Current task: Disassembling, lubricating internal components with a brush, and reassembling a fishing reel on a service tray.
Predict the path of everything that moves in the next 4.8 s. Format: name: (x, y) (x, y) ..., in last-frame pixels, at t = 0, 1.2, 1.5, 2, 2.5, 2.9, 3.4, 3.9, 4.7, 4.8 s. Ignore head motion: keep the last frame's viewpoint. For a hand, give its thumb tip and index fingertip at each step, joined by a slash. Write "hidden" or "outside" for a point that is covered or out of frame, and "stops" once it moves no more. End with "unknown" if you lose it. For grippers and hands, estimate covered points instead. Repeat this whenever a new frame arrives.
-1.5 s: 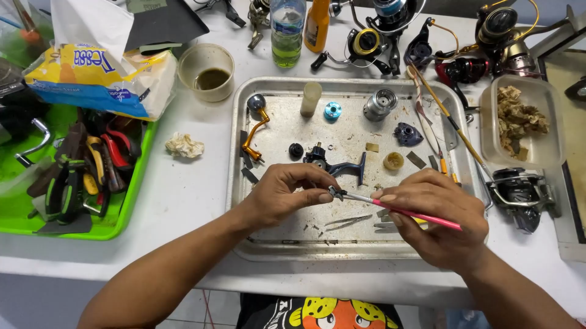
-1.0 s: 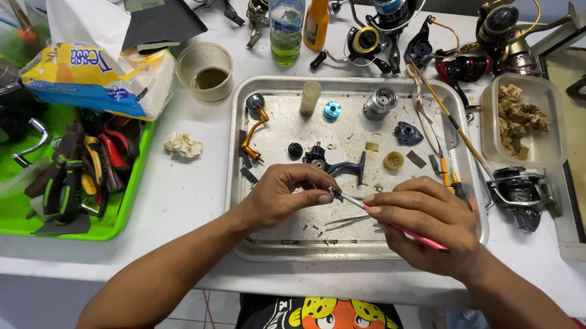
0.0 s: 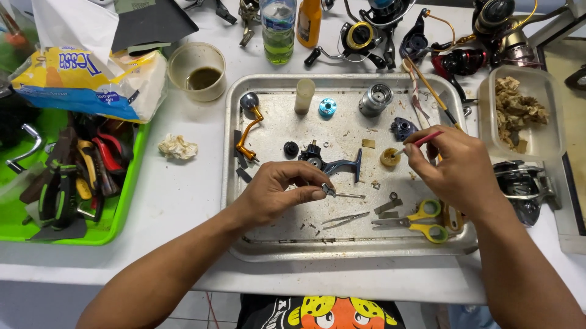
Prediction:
pink-handled brush: (417, 143) (432, 162) (410, 191) (408, 194) (402, 195) (410, 184) (401, 207) (402, 214) stops
small metal reel part: (329, 190) (331, 193) (333, 194) (333, 196) (336, 203) (338, 204) (337, 201) (339, 203) (340, 207) (340, 208)
left hand: (324, 195)/(330, 187) (327, 198)/(334, 191) (328, 201)/(335, 191) (329, 201)/(335, 193) (333, 208)/(337, 200) (332, 208)/(338, 201) (332, 208)/(338, 197) (334, 208)/(340, 200) (336, 211)/(341, 204) (336, 213)/(341, 204)
right hand: (407, 151)/(407, 142) (428, 171)/(420, 162) (402, 196)/(392, 187) (398, 199)/(387, 192) (392, 201)/(382, 192) (405, 190)/(395, 183) (386, 211)/(379, 199) (386, 215)/(378, 205) (388, 216)/(382, 211) (386, 215)/(377, 211)

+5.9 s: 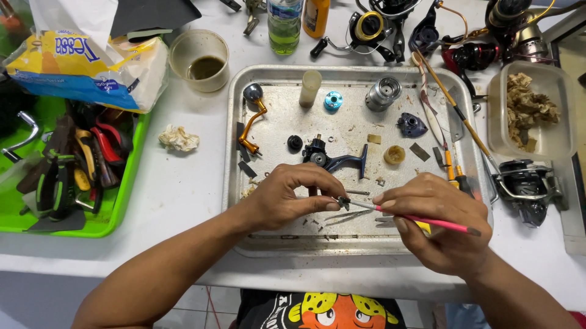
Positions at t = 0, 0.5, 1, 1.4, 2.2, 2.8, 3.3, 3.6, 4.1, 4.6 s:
pink-handled brush: (412, 217) (412, 218) (414, 206) (422, 173) (426, 167) (466, 128) (449, 127) (445, 129) (446, 131) (444, 134)
small metal reel part: (343, 203) (343, 203) (340, 200) (336, 213) (336, 212) (331, 197) stops
left hand: (338, 209)/(343, 199) (339, 209)/(344, 200) (337, 205)/(344, 196) (333, 216)/(340, 209) (332, 216)/(338, 210) (328, 204)/(333, 194) stops
right hand: (394, 216)/(387, 208) (396, 218)/(389, 213) (404, 207)/(392, 200) (417, 178)/(406, 173) (424, 169)/(414, 164) (458, 127)/(457, 126) (440, 132)/(443, 128) (436, 134)/(436, 133) (439, 136)/(434, 135) (439, 142)/(427, 140)

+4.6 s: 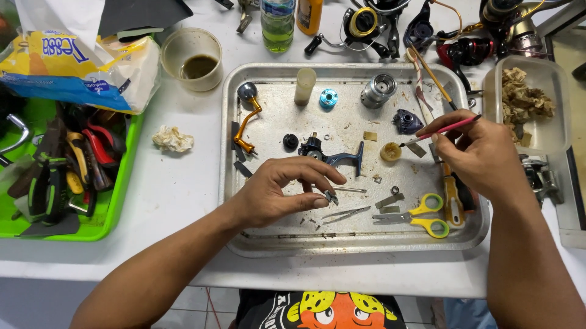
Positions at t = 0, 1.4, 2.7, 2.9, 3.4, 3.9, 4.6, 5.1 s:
pink-handled brush: (440, 131) (410, 208) (405, 212) (403, 218) (405, 225) stops
small metal reel part: (331, 197) (335, 197) (340, 207) (339, 205) (338, 203) stops
left hand: (327, 204)/(332, 195) (331, 202)/(338, 194) (335, 212)/(344, 203) (335, 209)/(344, 202) (333, 207)/(342, 200) stops
right hand: (436, 139)/(424, 137) (397, 209)/(395, 202) (392, 214)/(388, 207) (389, 219)/(385, 211) (392, 221)/(387, 215) stops

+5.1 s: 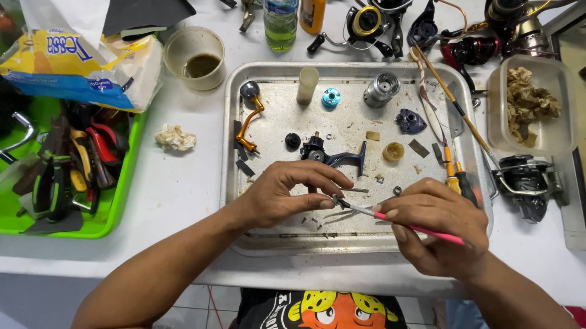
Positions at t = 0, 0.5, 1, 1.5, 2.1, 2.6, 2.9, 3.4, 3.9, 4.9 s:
pink-handled brush: (405, 225) (401, 223) (408, 225) (400, 193) (391, 196) (409, 206) (416, 219) (419, 210) (373, 194) (425, 158)
small metal reel part: (337, 200) (335, 194) (335, 192) (334, 190) (345, 209) (341, 196) (341, 193) (341, 192) (346, 206) (395, 164)
left hand: (334, 204)/(343, 197) (331, 199)/(336, 192) (331, 197)/(334, 190) (328, 194)/(336, 186) (339, 213)/(342, 208) (337, 205)/(341, 199) (334, 203)/(339, 196) (334, 200)/(337, 196) (339, 212)/(343, 203) (334, 198)/(343, 187)
right hand: (394, 222)/(390, 214) (394, 221)/(392, 213) (400, 222)/(394, 214) (384, 208)/(379, 196) (353, 211)/(370, 198) (408, 227)/(389, 201) (426, 228)/(395, 216) (427, 213)/(397, 207) (364, 203)/(355, 200) (395, 168)/(405, 156)

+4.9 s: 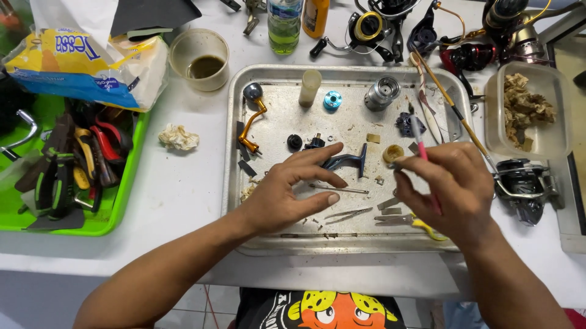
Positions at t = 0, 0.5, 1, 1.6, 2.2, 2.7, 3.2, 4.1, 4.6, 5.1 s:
pink-handled brush: (425, 160) (446, 141) (445, 137) (426, 150) (396, 165) (390, 153) (380, 157) (387, 158) (390, 156) (405, 155)
small metal reel part: (396, 165) (416, 147) (414, 145) (398, 157) (370, 175) (366, 164) (361, 167) (366, 166) (370, 165) (377, 161)
left hand: (335, 198)/(344, 188) (325, 185)/(335, 169) (257, 198)/(242, 173) (254, 191)/(252, 197) (253, 201)/(253, 201) (286, 174)/(285, 156) (325, 148)/(314, 129) (330, 153)/(320, 129) (340, 153)/(324, 122) (340, 157)/(322, 117)
right hand: (395, 170)/(405, 158) (417, 150)/(426, 142) (413, 151)/(424, 140) (398, 162)/(406, 149) (371, 177)/(373, 170) (368, 167)/(369, 159) (359, 169)/(358, 158) (368, 168)/(368, 162) (370, 168)/(372, 161) (378, 164)/(381, 156)

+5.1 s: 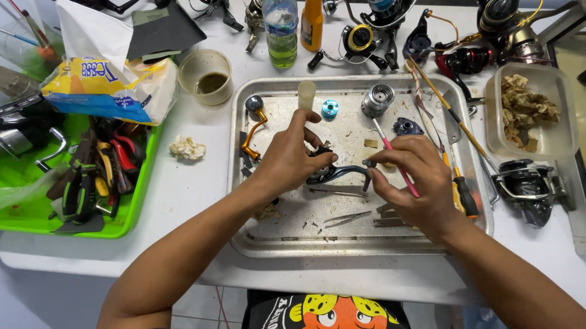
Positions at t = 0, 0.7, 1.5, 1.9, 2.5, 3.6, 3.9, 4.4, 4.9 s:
pink-handled brush: (395, 156) (391, 159) (343, 188) (344, 188) (345, 193) (388, 162) (417, 163) (418, 173) (415, 179)
small metal reel part: (369, 164) (369, 170) (320, 201) (321, 201) hidden hidden hidden hidden hidden
dark blue reel body: (331, 172) (333, 183) (321, 178) (323, 180) (322, 180) (264, 130) (256, 130) (264, 134) (265, 136)
left hand: (334, 161)/(317, 123) (335, 156)/(324, 143) (291, 144)/(311, 138) (296, 146)/(314, 141) (299, 151)/(313, 140) (226, 106)/(236, 95) (216, 106)/(227, 93) (226, 108)/(239, 96) (230, 110)/(241, 99)
right hand: (370, 166)/(372, 158) (367, 178)/(370, 166) (327, 200)/(323, 195) (329, 200)/(325, 195) (333, 202)/(330, 201) (385, 185)/(374, 173) (411, 179)/(427, 153) (413, 182)/(423, 171) (408, 190)/(423, 181)

